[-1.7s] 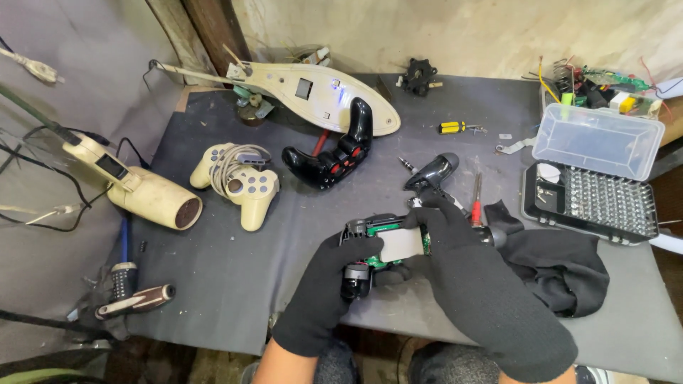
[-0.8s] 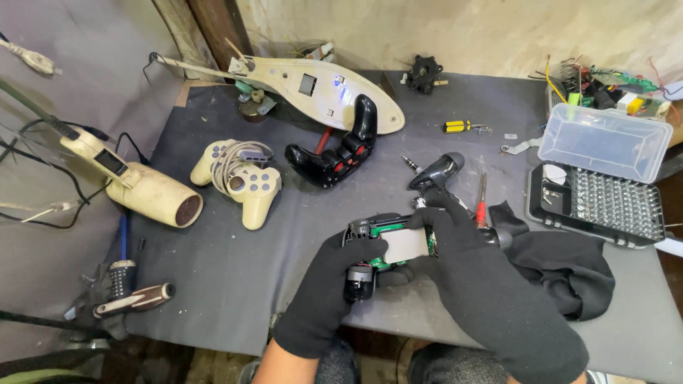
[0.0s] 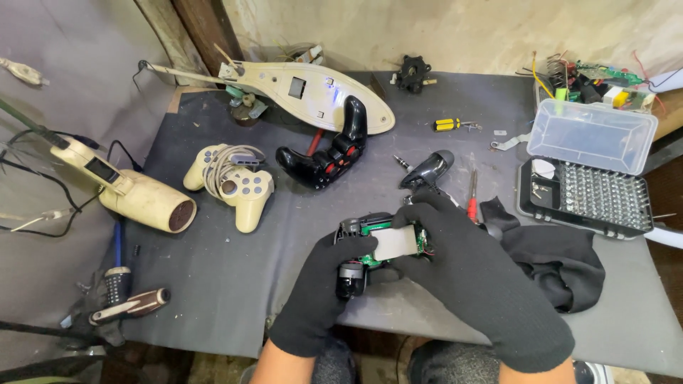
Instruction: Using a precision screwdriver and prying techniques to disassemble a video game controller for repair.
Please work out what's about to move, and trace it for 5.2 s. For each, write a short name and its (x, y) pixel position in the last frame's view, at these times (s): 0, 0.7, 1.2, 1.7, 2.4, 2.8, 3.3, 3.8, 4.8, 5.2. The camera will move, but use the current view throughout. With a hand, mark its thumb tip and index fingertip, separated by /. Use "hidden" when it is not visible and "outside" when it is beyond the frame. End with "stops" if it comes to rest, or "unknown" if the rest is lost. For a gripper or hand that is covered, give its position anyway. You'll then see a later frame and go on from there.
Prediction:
opened black game controller with green circuit board: (384, 245) (385, 256) (374, 247) (377, 248) (375, 248) (382, 248) (407, 270) (435, 257) (451, 237) (450, 245)
flat gray battery pack: (394, 242) (401, 254) (389, 234) (393, 236) (390, 233) (394, 240) (420, 267) (446, 260) (456, 244) (451, 252)
left hand: (373, 242)/(390, 220) (378, 252)/(396, 226) (356, 234)/(383, 219) (366, 235)/(394, 220) (353, 226)/(383, 213) (372, 246)/(391, 223) (398, 268)/(417, 244) (434, 255)/(447, 249) (449, 251)/(460, 228) (446, 255)/(458, 232)
right hand: (399, 257)/(397, 230) (393, 276)/(396, 241) (389, 244)/(376, 222) (415, 246)/(383, 218) (413, 236)/(383, 216) (395, 258)/(383, 215) (421, 288)/(402, 239) (446, 274)/(427, 224) (480, 242)/(492, 181) (474, 249)/(486, 193)

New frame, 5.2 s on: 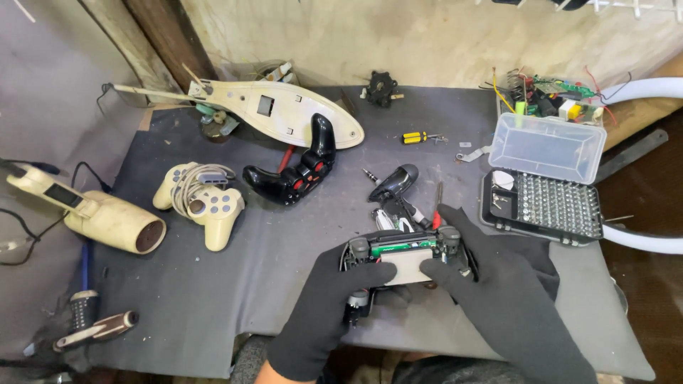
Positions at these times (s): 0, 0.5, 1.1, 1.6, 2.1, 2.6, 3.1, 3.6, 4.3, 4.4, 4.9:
opened black game controller with green circuit board: (404, 259) (388, 252) (375, 252) (373, 252) (370, 253) (364, 256) (369, 261) (368, 268) (380, 287) (379, 286) (367, 286)
flat gray battery pack: (406, 266) (390, 258) (376, 258) (376, 259) (377, 259) (373, 262) (378, 266) (377, 272) (389, 289) (389, 290) (379, 283)
left hand: (395, 271)/(411, 246) (387, 272)/(385, 234) (373, 267)/(374, 234) (372, 268)/(372, 235) (370, 266)/(381, 237) (362, 263)/(378, 236) (361, 269)/(371, 241) (362, 272)/(371, 250) (371, 285)/(385, 271) (371, 285)/(385, 272) (353, 279)/(370, 264)
right hand: (428, 262)/(442, 206) (399, 269)/(422, 201) (386, 271)/(412, 193) (394, 259)/(417, 194) (391, 268)/(381, 227) (385, 271)/(383, 237) (386, 275)/(395, 243) (382, 281)/(389, 241) (407, 312)/(408, 272) (406, 309)/(407, 268) (387, 296)/(388, 259)

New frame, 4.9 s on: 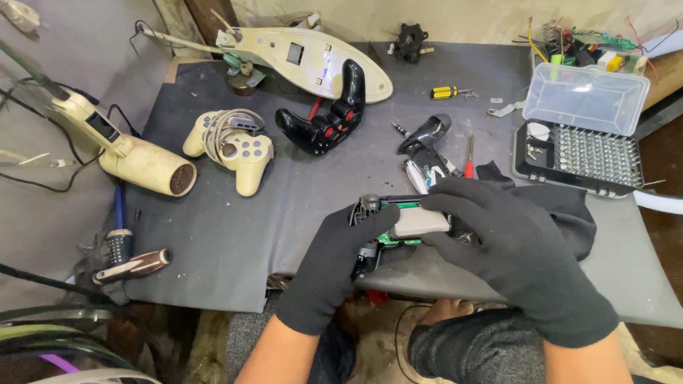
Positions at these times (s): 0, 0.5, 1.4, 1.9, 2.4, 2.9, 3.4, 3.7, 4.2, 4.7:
opened black game controller with green circuit board: (409, 224) (413, 232) (415, 241) (417, 235) (409, 229) (406, 229) (364, 205) (346, 193) (334, 181) (346, 183)
flat gray battery pack: (420, 222) (423, 217) (387, 213) (360, 215) (338, 214) (328, 216) (285, 210) (269, 210) (258, 202) (273, 201)
left hand: (398, 212)/(410, 205) (398, 213)/(416, 207) (401, 220)/(417, 226) (397, 209)/(411, 216) (375, 206)/(399, 198) (364, 213)/(393, 197) (322, 203)/(345, 180) (305, 194)/(319, 171) (291, 184)/(302, 162) (305, 184)/(323, 164)
right hand: (428, 235)/(431, 198) (450, 215)/(428, 192) (402, 229)/(407, 175) (425, 218)/(415, 184) (440, 210)/(437, 175) (432, 223)/(426, 166) (466, 197)/(449, 171) (473, 190)/(456, 172) (452, 201)/(455, 175) (452, 204)/(452, 176)

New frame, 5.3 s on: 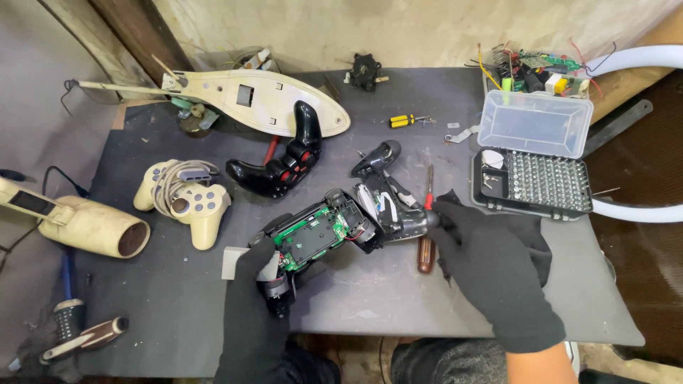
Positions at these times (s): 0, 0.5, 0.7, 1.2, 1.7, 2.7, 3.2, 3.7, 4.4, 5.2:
opened black game controller with green circuit board: (312, 238) (324, 222) (309, 211) (301, 207) (313, 212) (329, 219) (316, 216) (312, 213) (318, 215) (316, 209)
flat gray battery pack: (235, 263) (250, 246) (234, 241) (226, 240) (239, 240) (266, 255) (263, 261) (260, 266) (267, 268) (266, 257)
white and black precision screwdriver: (404, 196) (410, 196) (404, 198) (417, 183) (448, 185) (427, 232) (408, 229) (402, 234) (407, 235) (399, 229)
black controller back shell: (384, 195) (376, 183) stops
left hand: (267, 245)/(286, 220) (283, 226)/(300, 203) (268, 221)/(285, 194) (260, 218)/(272, 198) (273, 217)/(285, 196) (305, 234)/(309, 200) (298, 234)/(293, 200) (294, 238)/(292, 202) (304, 241)/(298, 203) (304, 230)/(303, 199)
right hand: (434, 227)/(432, 210) (424, 201)/(418, 189) (398, 208)/(408, 186) (424, 191)/(422, 180) (458, 172)/(454, 174) (483, 238)/(473, 223) (455, 232)/(438, 221) (445, 242)/(425, 217) (437, 238)/(432, 206) (412, 235)/(412, 204)

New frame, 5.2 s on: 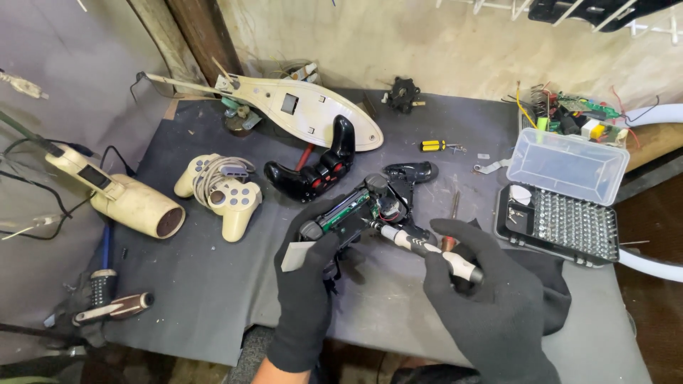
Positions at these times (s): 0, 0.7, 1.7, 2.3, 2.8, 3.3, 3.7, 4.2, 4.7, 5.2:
opened black game controller with green circuit board: (348, 219) (357, 214) (362, 217) (348, 216) (335, 219) (328, 221) (340, 226) (339, 225) (335, 228) (343, 234)
flat gray battery pack: (297, 256) (304, 242) (309, 245) (293, 249) (279, 253) (273, 255) (288, 260) (286, 261) (275, 259) (269, 254)
white and black precision screwdriver: (424, 249) (425, 247) (428, 256) (421, 256) (411, 255) (407, 253) (418, 263) (412, 261) (415, 259) (457, 226)
left hand: (336, 236)/(337, 207) (341, 229)/(342, 202) (347, 232)/(351, 204) (335, 235)/(340, 206) (318, 237)/(325, 208) (313, 240)/(320, 210) (328, 244)/(330, 215) (324, 246)/(326, 213) (313, 246)/(326, 213) (303, 245)/(323, 212)
right hand: (436, 256)/(440, 227) (440, 249)/(437, 230) (439, 258)/(443, 231) (433, 254)/(431, 229) (420, 255)/(419, 230) (408, 266)/(410, 233) (423, 261)/(428, 232) (414, 269)/(408, 242) (414, 269)/(411, 240) (478, 228)/(464, 218)

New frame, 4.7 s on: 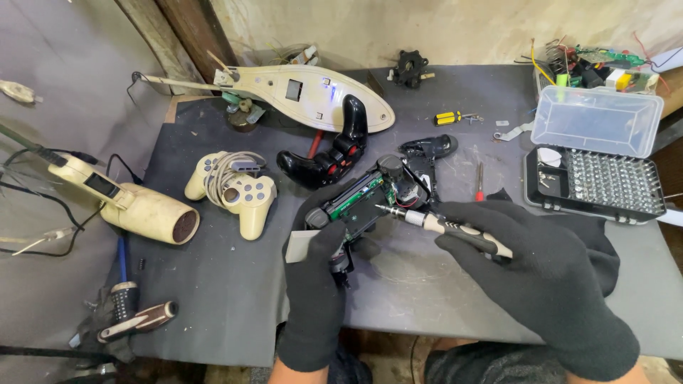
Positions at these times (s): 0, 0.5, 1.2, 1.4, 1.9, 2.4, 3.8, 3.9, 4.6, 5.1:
opened black game controller with green circuit board: (361, 206) (369, 212) (384, 227) (381, 227) (371, 227) (364, 219) (349, 214) stops
flat gray battery pack: (301, 245) (293, 242) (308, 240) (306, 239) (309, 242) (309, 244) (314, 270) (318, 271) stops
white and black precision screwdriver: (450, 229) (489, 190) (486, 168) (465, 166) (457, 163) (443, 161) (423, 241) stops
left hand: (340, 227)/(348, 193) (329, 228)/(344, 192) (348, 231)/(368, 198) (345, 230)/(364, 197) (358, 237)/(356, 195) (364, 235)/(352, 213) (354, 229)/(328, 206) (359, 228)/(329, 208) (359, 233)/(333, 206) (355, 232)/(331, 207)
right hand: (450, 240)/(444, 209) (514, 189)/(496, 181) (426, 216)/(420, 192) (410, 223)/(453, 231) (400, 223)/(449, 231) (391, 222)/(434, 225) (425, 249)/(427, 223) (424, 246)/(423, 220) (413, 262)/(429, 234) (416, 258)/(425, 223)

